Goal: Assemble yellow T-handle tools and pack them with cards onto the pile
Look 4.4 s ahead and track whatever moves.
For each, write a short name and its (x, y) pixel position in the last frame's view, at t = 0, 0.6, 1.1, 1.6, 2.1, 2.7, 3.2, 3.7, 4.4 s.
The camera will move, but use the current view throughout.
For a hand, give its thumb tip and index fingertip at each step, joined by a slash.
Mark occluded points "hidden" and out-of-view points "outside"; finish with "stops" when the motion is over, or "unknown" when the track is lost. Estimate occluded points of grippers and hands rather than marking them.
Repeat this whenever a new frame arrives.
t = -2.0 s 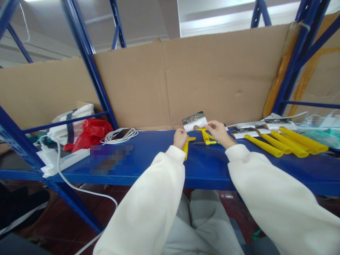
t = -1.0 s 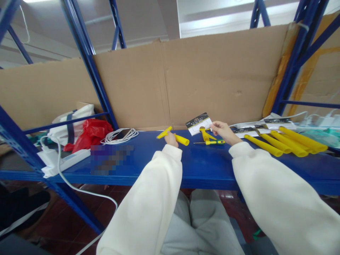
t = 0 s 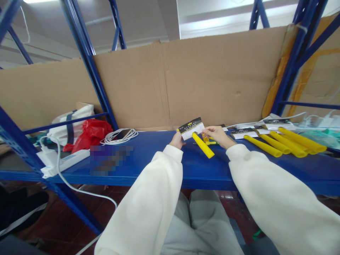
black and white packaging card: (191, 128) (191, 129) (189, 134) (193, 128) (246, 122) (248, 125) (250, 128) stops
yellow T-handle scraper: (201, 144) (202, 146) (204, 148) (210, 144) (261, 138) (264, 139) (267, 139) stops
yellow T-handle scraper: (205, 136) (205, 136) (205, 136) (205, 136) (205, 136) (205, 136) (204, 134) (189, 136) (188, 136)
left hand: (185, 125)/(190, 128) (187, 128)/(189, 129) (187, 135)/(182, 127) (189, 130)/(186, 124) (185, 132)/(184, 127) (187, 132)/(188, 129) (186, 134)/(190, 131) (192, 143)/(193, 137) (186, 136)/(186, 138)
right hand: (199, 129)/(201, 132) (198, 131)/(201, 129) (194, 142)/(193, 135) (201, 139)/(194, 135) (251, 130)/(243, 126) (241, 131)/(240, 130) (199, 137)/(198, 138) (195, 139)/(190, 138) (200, 140)/(196, 140)

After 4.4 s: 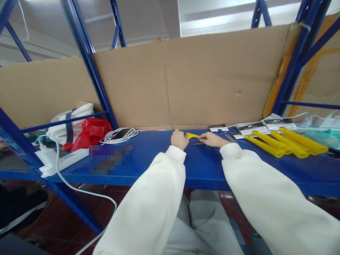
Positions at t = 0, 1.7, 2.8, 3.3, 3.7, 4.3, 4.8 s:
metal scraper blade: (231, 139) hidden (201, 138) (199, 138) (200, 136) (201, 136) (203, 135)
left hand: (186, 135)/(185, 138) (186, 142)/(190, 139) (196, 142)/(194, 139) (198, 138)/(193, 143) (195, 137)/(192, 137) stops

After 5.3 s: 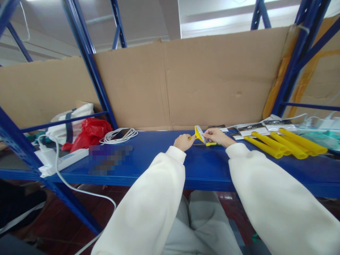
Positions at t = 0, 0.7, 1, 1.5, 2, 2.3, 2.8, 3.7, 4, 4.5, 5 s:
left hand: (195, 136)/(192, 140) (199, 138)/(191, 141) (198, 138)/(190, 141) (198, 137)/(190, 143) (199, 138)/(190, 144) (199, 137)/(191, 145) (200, 137)/(191, 145) (201, 139)/(191, 146) (202, 140)/(192, 147) (202, 139)/(191, 146) (201, 145)/(199, 133)

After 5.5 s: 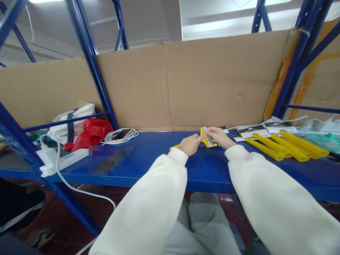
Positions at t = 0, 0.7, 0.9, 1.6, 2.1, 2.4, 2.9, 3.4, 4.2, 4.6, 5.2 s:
metal scraper blade: (208, 137) (201, 136) (201, 137) (202, 138) (202, 138) (202, 138) (200, 137) hidden hidden hidden (206, 139)
yellow plastic clamp plate: hidden (210, 138) (209, 138) (208, 132) (214, 128) (215, 126) (204, 131) (202, 137) (203, 139) stops
left hand: (198, 142)/(205, 138) (194, 143)/(201, 137) (194, 143)/(200, 136) (195, 143)/(200, 134) (194, 143)/(199, 134) (194, 144)/(198, 133) (195, 144)/(196, 130) (196, 145)/(196, 130) (197, 145)/(198, 129) (197, 144)/(201, 127) (197, 144)/(202, 138)
right hand: (203, 129)/(207, 135) (214, 137)/(215, 139) (209, 141)/(212, 141) (212, 132)/(212, 134) (213, 124)/(214, 126) (211, 125)/(215, 125) (200, 129)/(204, 132) (199, 136)/(202, 138) (198, 137)/(203, 131) (203, 128)/(211, 122) (230, 131)/(229, 128)

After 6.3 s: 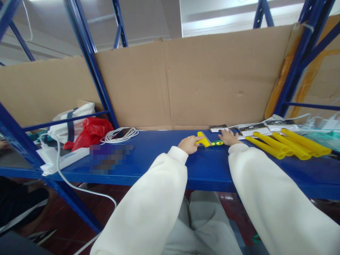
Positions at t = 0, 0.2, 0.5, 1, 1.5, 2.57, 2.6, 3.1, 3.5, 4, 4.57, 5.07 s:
left hand: (197, 144)/(203, 137) (197, 144)/(203, 137) (197, 144)/(202, 137) (197, 146)/(202, 140) (198, 147)/(204, 141) (199, 146)/(205, 142) (199, 146)/(205, 141) (195, 141)/(198, 132) (191, 142)/(195, 135) (193, 142)/(197, 138) stops
right hand: (219, 134)/(218, 132) (219, 135)/(217, 136) (223, 137)/(222, 138) (212, 130)/(212, 133) (200, 136)/(203, 138) (201, 135)/(202, 133) (202, 134)/(202, 132) (197, 136)/(201, 139) (193, 135)/(198, 141) (227, 134)/(223, 131) (224, 133)/(223, 134) (228, 133)/(225, 130)

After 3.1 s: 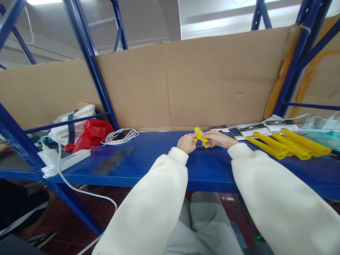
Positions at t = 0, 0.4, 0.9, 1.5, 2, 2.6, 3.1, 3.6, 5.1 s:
yellow T-handle scraper: (194, 140) (189, 142) (191, 142) (191, 142) (191, 142) (192, 143) (192, 143) (192, 143) (188, 146)
yellow plastic clamp plate: (200, 135) (197, 139) (199, 139) (199, 139) (200, 139) (200, 140) (200, 140) (201, 140) (190, 132)
left hand: (195, 141)/(198, 133) (192, 143)/(195, 136) (193, 143)/(197, 139) (194, 143)/(198, 138) (194, 143)/(198, 139) (194, 144)/(199, 140) (194, 144)/(199, 139) (195, 144)/(200, 140) (196, 138)/(195, 137)
right hand: (197, 137)/(201, 140) (194, 136)/(198, 141) (227, 134)/(223, 131) (224, 133)/(223, 135) (228, 133)/(225, 131) (230, 135)/(224, 133) (228, 136)/(223, 134) (229, 135)/(223, 134) (196, 136)/(199, 131)

